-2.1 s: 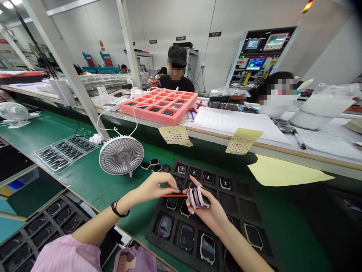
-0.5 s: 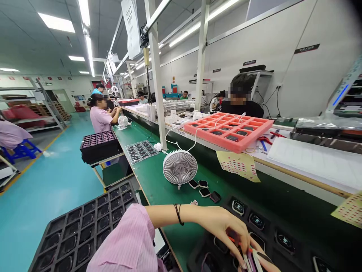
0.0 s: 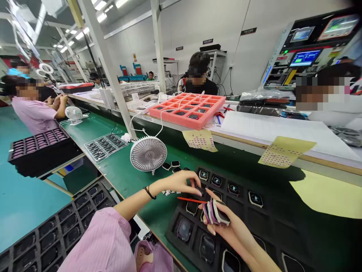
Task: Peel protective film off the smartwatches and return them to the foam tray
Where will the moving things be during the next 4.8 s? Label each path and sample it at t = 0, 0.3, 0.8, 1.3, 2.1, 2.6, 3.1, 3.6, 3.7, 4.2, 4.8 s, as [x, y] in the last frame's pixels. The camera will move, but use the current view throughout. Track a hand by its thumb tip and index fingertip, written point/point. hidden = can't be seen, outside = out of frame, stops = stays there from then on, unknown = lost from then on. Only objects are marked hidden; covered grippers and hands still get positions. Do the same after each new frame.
stack of purple and silver smartwatches: [214, 213] [216, 211] [217, 208] [234, 208] [237, 208] [235, 208] [242, 206] [227, 207] [227, 205] [223, 205] [222, 205]
left hand: [200, 196]/[198, 188] [177, 189]/[178, 185] [182, 181]/[180, 181] [228, 199]/[228, 200] [227, 195]/[230, 195] [225, 199]/[229, 201] [233, 212]/[235, 190] [207, 212]/[217, 197] [188, 186]/[189, 186] [178, 186]/[177, 186] [177, 184]/[177, 186]
right hand: [214, 201]/[206, 189] [216, 199]/[209, 188] [219, 197]/[214, 184] [235, 200]/[233, 181] [237, 200]/[236, 180] [234, 199]/[234, 181] [242, 196]/[241, 185] [230, 197]/[231, 186] [229, 196]/[230, 185] [224, 196]/[224, 184] [223, 196]/[222, 183]

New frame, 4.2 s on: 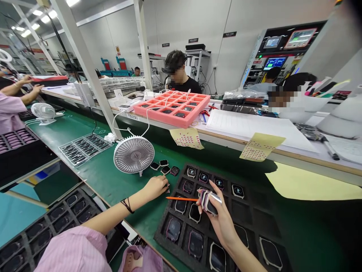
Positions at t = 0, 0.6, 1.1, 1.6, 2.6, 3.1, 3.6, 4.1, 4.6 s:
stack of purple and silver smartwatches: [209, 202] [209, 202] [209, 202] [210, 218] [203, 225] [202, 219] [212, 201] [210, 193] [213, 200]
left hand: [167, 186]/[166, 186] [165, 184]/[166, 186] [167, 182]/[168, 185] [199, 230]/[200, 232] [205, 223]/[210, 208] [203, 220]/[212, 199] [209, 209]/[221, 193] [211, 199]/[217, 189] [217, 214]/[222, 194]
right hand: [211, 193]/[211, 181] [210, 193]/[209, 180] [210, 194]/[208, 180] [205, 205]/[188, 190] [201, 210]/[189, 223] [199, 210]/[186, 205] [208, 192]/[210, 180] [211, 191]/[214, 173] [211, 201]/[207, 191]

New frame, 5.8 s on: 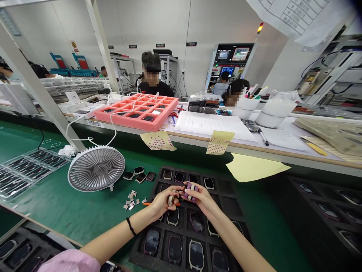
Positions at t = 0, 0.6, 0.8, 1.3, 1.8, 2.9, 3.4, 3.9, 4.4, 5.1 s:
stack of purple and silver smartwatches: [184, 194] [184, 193] [184, 194] [183, 195] [183, 195] [183, 196] [183, 195] [196, 185] [221, 191] [223, 193]
left hand: [177, 194]/[183, 189] [176, 194]/[182, 187] [176, 195]/[182, 189] [176, 199]/[182, 191] [176, 199]/[181, 191] [176, 199]/[181, 191] [177, 199]/[181, 191] [183, 197]/[189, 191] [202, 197]/[208, 193] [209, 200]/[213, 188]
right hand: [186, 190]/[184, 183] [186, 190]/[184, 183] [185, 192]/[183, 184] [184, 191]/[183, 184] [184, 192]/[183, 185] [183, 194]/[182, 186] [183, 193]/[182, 186] [194, 187]/[196, 177] [217, 196]/[217, 185] [219, 197]/[218, 187]

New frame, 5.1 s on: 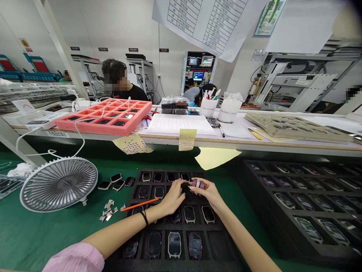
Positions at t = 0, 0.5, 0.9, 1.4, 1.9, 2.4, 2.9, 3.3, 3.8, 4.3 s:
orange pry stick: [141, 204] [141, 204] [141, 204] [144, 202] [148, 201] [149, 180] [146, 178] [142, 179] stops
stack of silver smartwatches with one purple: hidden hidden hidden hidden hidden hidden hidden [143, 189] [157, 189] [161, 195]
left hand: [184, 194]/[187, 182] [193, 195]/[192, 180] [199, 203]/[194, 187] [171, 198]/[169, 193] [139, 198]/[141, 201] [143, 190]/[146, 188] [139, 197]/[150, 189] [143, 197]/[149, 184] [159, 197]/[164, 186] [158, 200]/[163, 188]
right hand: [191, 188]/[191, 180] [199, 174]/[192, 175] [196, 167]/[192, 168] [195, 172]/[193, 172] [191, 179]/[187, 173] [178, 198]/[172, 193] [173, 196]/[170, 194] [131, 253]/[123, 244] [135, 247]/[127, 240] [135, 247]/[127, 239]

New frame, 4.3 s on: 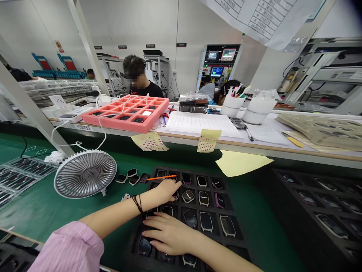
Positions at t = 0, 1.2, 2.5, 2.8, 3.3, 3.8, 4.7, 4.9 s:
stack of silver smartwatches with one purple: [175, 194] [160, 193] [168, 215] [169, 219] [169, 220] hidden hidden hidden
left hand: [173, 200]/[178, 188] [161, 205]/[167, 193] [163, 223]/[169, 212] [166, 225]/[173, 213] [166, 216]/[171, 215] [166, 222]/[172, 212] [166, 220]/[174, 204] [171, 225]/[179, 199]
right hand: [151, 245]/[143, 235] [152, 263]/[142, 257] [152, 260]/[147, 256] [153, 260]/[147, 254] [157, 251]/[150, 247] [165, 229]/[153, 226] [163, 216]/[162, 198] [164, 211]/[165, 200]

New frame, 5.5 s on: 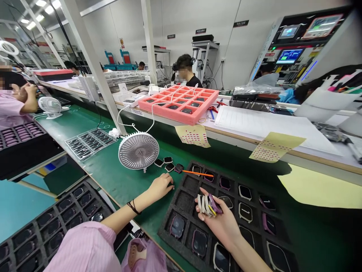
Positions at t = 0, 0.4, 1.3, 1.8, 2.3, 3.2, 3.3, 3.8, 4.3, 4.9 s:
stack of silver smartwatches with one purple: [208, 205] [209, 205] [209, 212] [210, 213] [210, 215] [204, 221] [202, 221] [200, 221] [205, 214] [213, 208]
left hand: [172, 187]/[172, 185] [171, 188]/[172, 189] [193, 198]/[190, 196] [194, 218]/[201, 220] [193, 214]/[199, 218] [193, 227]/[189, 218] [190, 227]/[183, 216] [179, 196]/[176, 191] [165, 180]/[164, 180] [179, 176]/[179, 175]
right hand: [212, 195]/[200, 189] [214, 195]/[200, 187] [214, 203]/[196, 190] [213, 202]/[197, 188] [212, 204]/[195, 189] [202, 208]/[189, 201] [200, 210]/[188, 205] [200, 210]/[188, 196] [207, 204]/[194, 190] [216, 200]/[208, 182]

